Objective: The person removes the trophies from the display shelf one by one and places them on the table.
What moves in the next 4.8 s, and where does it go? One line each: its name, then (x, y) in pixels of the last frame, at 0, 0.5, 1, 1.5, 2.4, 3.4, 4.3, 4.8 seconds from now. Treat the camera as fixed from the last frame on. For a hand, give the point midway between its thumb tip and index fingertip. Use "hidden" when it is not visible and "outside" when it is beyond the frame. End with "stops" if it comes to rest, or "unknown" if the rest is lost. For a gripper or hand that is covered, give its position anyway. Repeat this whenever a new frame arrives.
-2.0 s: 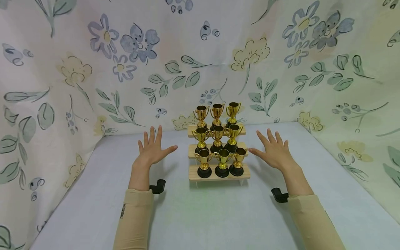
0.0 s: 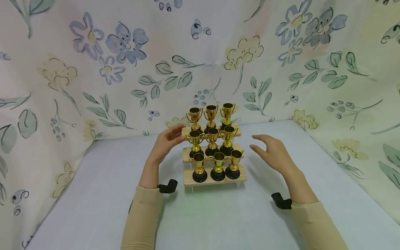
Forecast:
small gold trophy with black base: (234, 165) (234, 165) (234, 165) (234, 165) (234, 165) (246, 160) (254, 143) (255, 139)
right hand: (252, 141) (248, 145) (238, 154) (236, 156) (236, 157) (249, 151) (256, 135) (256, 131)

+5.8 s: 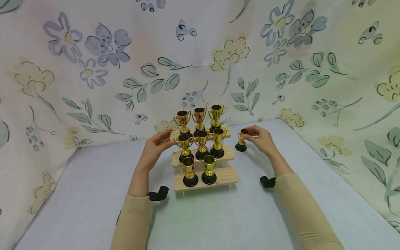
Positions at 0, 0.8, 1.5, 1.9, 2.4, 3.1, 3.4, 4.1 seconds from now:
right hand: (244, 132) (244, 132) (247, 129) (250, 122) (245, 127) (227, 152) (219, 158) (210, 162)

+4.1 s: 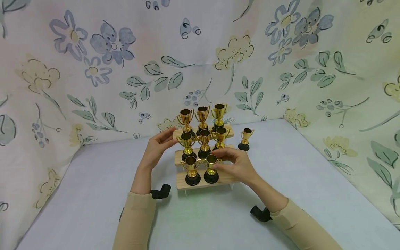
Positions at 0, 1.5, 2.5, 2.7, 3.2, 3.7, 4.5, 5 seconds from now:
small yellow-gold trophy with black base: (211, 169) (218, 167) (235, 162) (239, 161) (246, 157) (253, 149) (260, 142) (261, 141)
right hand: (213, 161) (220, 159) (239, 152) (242, 150) (249, 146) (258, 139) (264, 132) (265, 131)

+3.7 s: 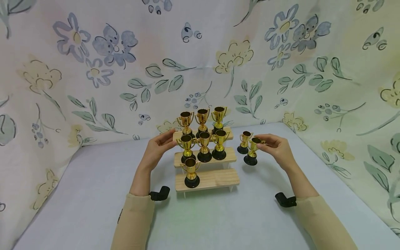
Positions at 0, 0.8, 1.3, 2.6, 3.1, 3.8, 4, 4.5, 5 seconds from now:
small yellow-gold trophy with black base: (252, 151) (261, 145) stops
right hand: (257, 142) (263, 134) (264, 133) (265, 135) (268, 131) (270, 123) (266, 122) (259, 123) (244, 134)

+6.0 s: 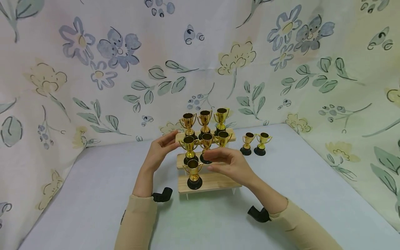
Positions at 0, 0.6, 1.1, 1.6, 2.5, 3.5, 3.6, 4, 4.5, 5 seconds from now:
small gold trophy with black base: (194, 174) (194, 174) (194, 174) (195, 176) (207, 174) (230, 169) (232, 169) (241, 165) (254, 156) (267, 149)
right hand: (206, 162) (201, 165) (200, 165) (201, 165) (215, 163) (239, 157) (241, 156) (249, 153) (265, 145) (279, 138)

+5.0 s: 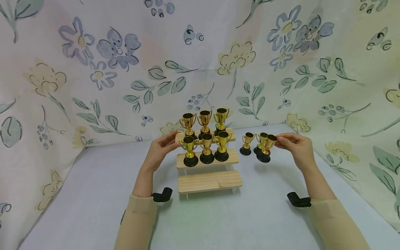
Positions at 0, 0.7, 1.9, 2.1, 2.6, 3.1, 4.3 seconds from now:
small gold trophy with black base: (267, 149) (278, 144) (278, 144) (277, 145) (277, 145) stops
right hand: (278, 138) (291, 134) (289, 135) (289, 136) (288, 137) (288, 136) (262, 119)

